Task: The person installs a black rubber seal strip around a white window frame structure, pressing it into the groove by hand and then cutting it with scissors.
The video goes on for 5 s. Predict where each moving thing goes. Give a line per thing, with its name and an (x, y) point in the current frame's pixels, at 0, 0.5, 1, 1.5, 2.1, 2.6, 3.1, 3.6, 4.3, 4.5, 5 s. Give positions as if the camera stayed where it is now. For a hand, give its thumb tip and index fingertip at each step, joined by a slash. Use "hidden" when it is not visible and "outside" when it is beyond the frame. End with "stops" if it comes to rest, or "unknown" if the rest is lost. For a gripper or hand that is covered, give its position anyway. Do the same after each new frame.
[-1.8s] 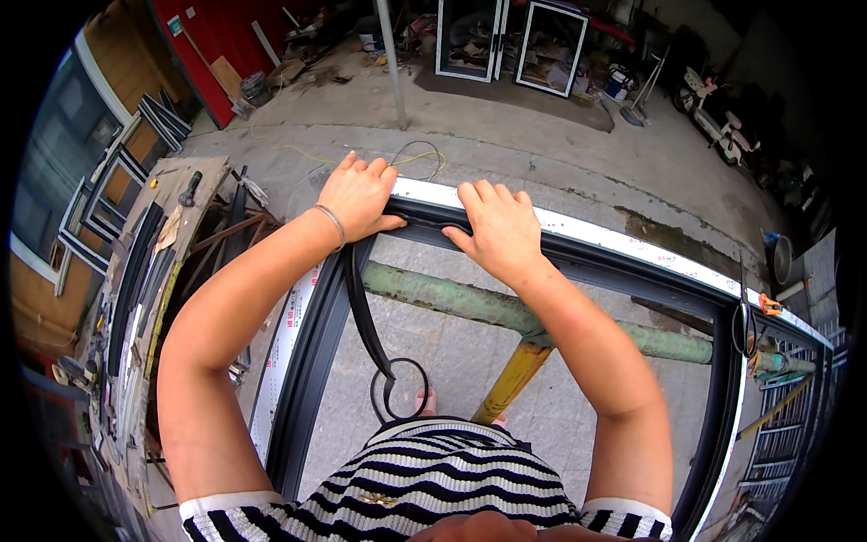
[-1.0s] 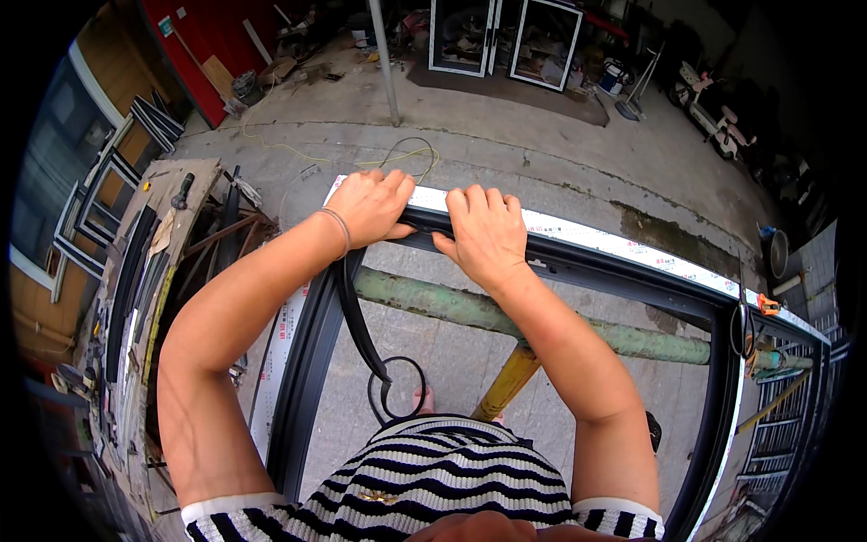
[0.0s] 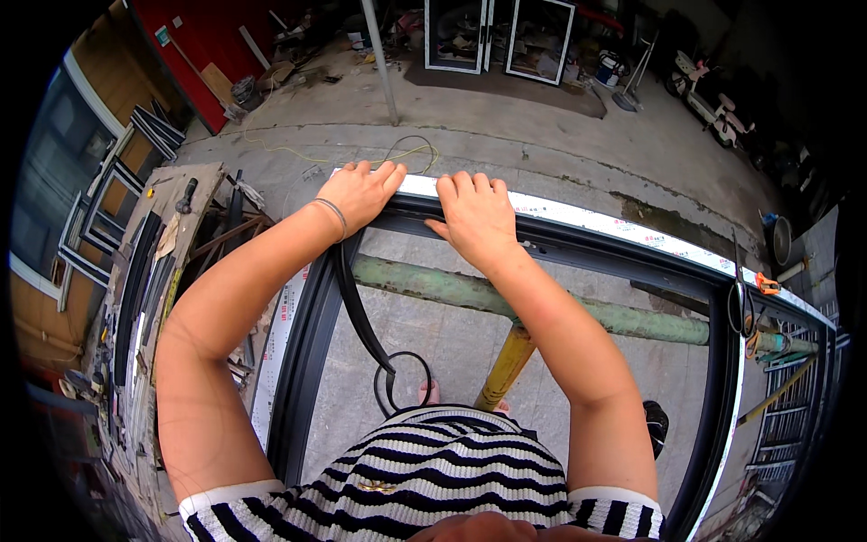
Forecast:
black rubber seal strip: (354, 309) (358, 315) (358, 319) (359, 321) (361, 325) (364, 329) (360, 321) (395, 366) stops
left hand: (375, 197)/(395, 165) (450, 233)/(463, 179) (455, 226)/(460, 183) (460, 227)/(461, 181) (453, 230)/(463, 181) (458, 226)/(465, 177) (429, 219)/(456, 177) (382, 207)/(410, 167) (514, 235)/(556, 205) (574, 246)/(618, 222) (670, 266)/(697, 239)
right hand: (434, 226)/(445, 186) (489, 238)/(495, 186) (480, 233)/(496, 193) (484, 233)/(496, 192) (490, 232)/(495, 188) (484, 230)/(492, 188) (504, 233)/(508, 185) (548, 246)/(551, 193) (621, 351)/(632, 338) (620, 367)/(631, 357) (616, 404)/(622, 398)

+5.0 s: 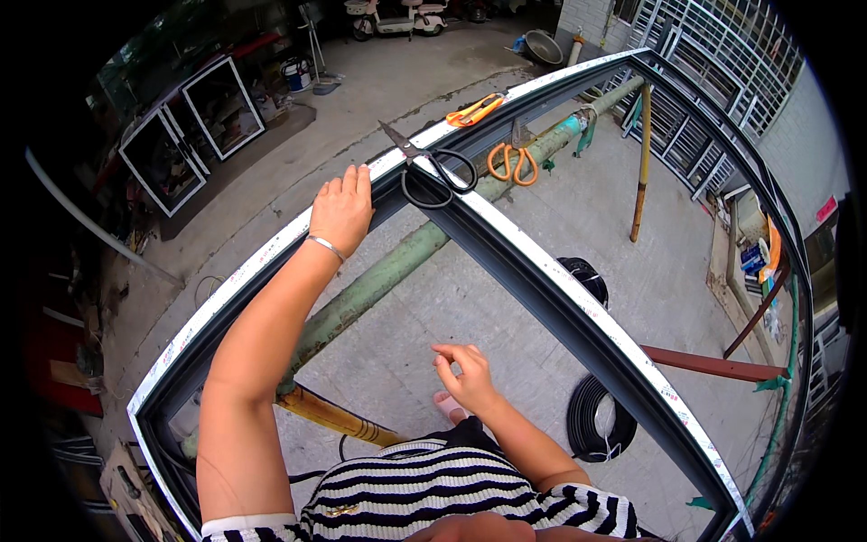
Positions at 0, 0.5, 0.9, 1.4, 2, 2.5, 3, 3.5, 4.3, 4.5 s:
left hand: (363, 215)/(359, 170) (306, 255)/(320, 202) (350, 217)/(348, 180) (393, 182)/(365, 162) (398, 183)/(393, 175) (367, 186)/(375, 177) (270, 430)/(259, 415) (378, 417)/(378, 407) (381, 401)/(382, 391) (380, 396)/(380, 385)
right hand: (438, 360)/(435, 351) (459, 360)/(458, 354) (454, 368)/(452, 360) (465, 386)/(464, 378) (449, 354)/(448, 356) (435, 207)/(452, 166) (300, 229)/(293, 203) unknown

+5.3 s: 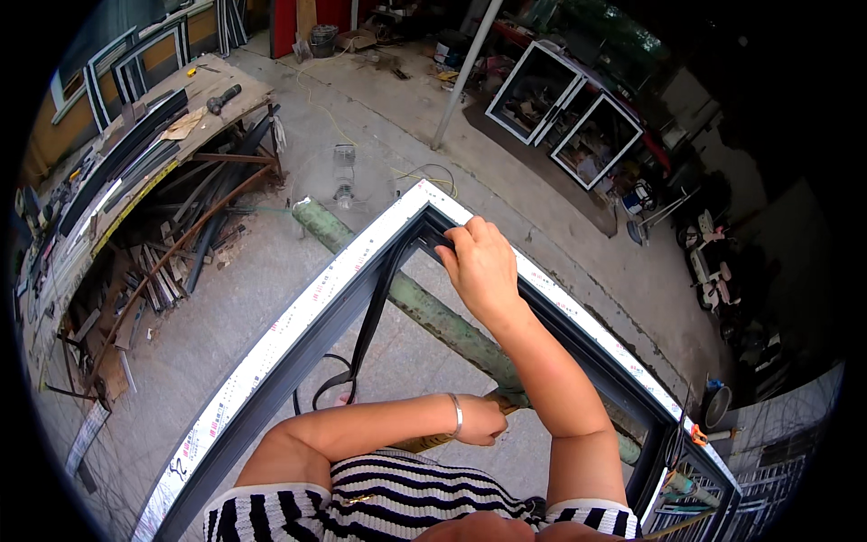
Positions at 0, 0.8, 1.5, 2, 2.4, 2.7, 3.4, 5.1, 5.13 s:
black rubber seal strip: (371, 318) (365, 336) (371, 339) (372, 341) (368, 349) (367, 374) (377, 317) (385, 379) (386, 379)
left hand: (489, 443)/(486, 434) (397, 224)/(394, 183) (395, 233)/(401, 221) (393, 234)/(390, 223) (391, 243)/(384, 223) (396, 236)/(390, 224) (377, 323)/(363, 305) (380, 256)/(359, 254) (380, 259)/(360, 253)
right hand: (439, 253)/(450, 240) (427, 240)/(429, 242) (427, 236)/(427, 236) (426, 232)/(428, 231) (426, 234)/(428, 230) (430, 238)/(433, 234) (438, 220)/(449, 218) (459, 253)/(463, 214) (459, 252)/(463, 216)

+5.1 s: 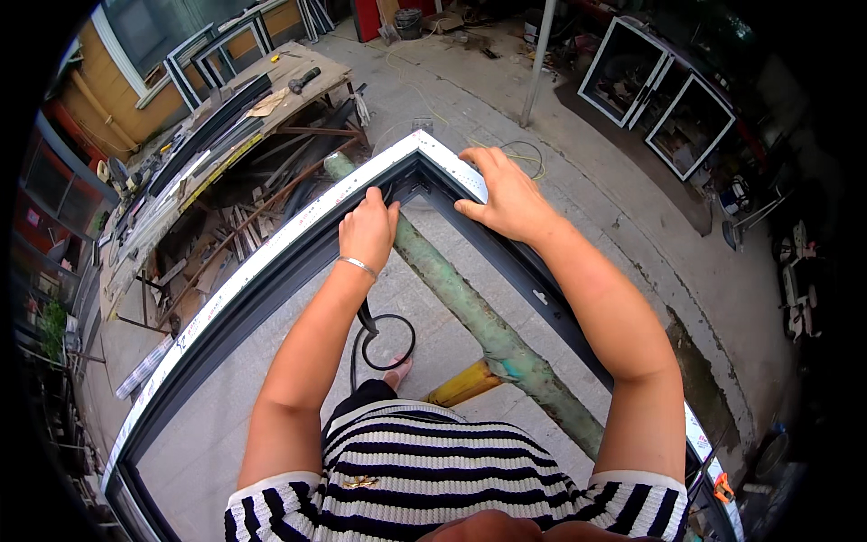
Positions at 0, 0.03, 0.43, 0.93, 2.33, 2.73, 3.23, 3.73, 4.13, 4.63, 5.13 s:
black rubber seal strip: (364, 312) (364, 312) (375, 206) (351, 250) (351, 250) (376, 274) (325, 301) (291, 300) (203, 273) (310, 249) (260, 249)
left hand: (396, 206)/(378, 203) (396, 208)/(378, 201) (423, 234)/(424, 227) (449, 180)/(458, 205) (444, 279)/(448, 292) (393, 302)/(390, 297) (329, 350)/(327, 337) (299, 344)/(291, 322) (363, 377)/(358, 341) (342, 395)/(356, 372) (344, 382)/(349, 359)
right hand: (463, 204)/(471, 167) (462, 203)/(469, 167) (494, 209)/(507, 191) (534, 265)/(555, 227) (553, 240)/(566, 217) (380, 277)/(400, 264) (363, 243)/(358, 262) (359, 231)/(354, 249) (378, 260)/(384, 226) (369, 257)/(357, 248) (384, 265)/(383, 257)

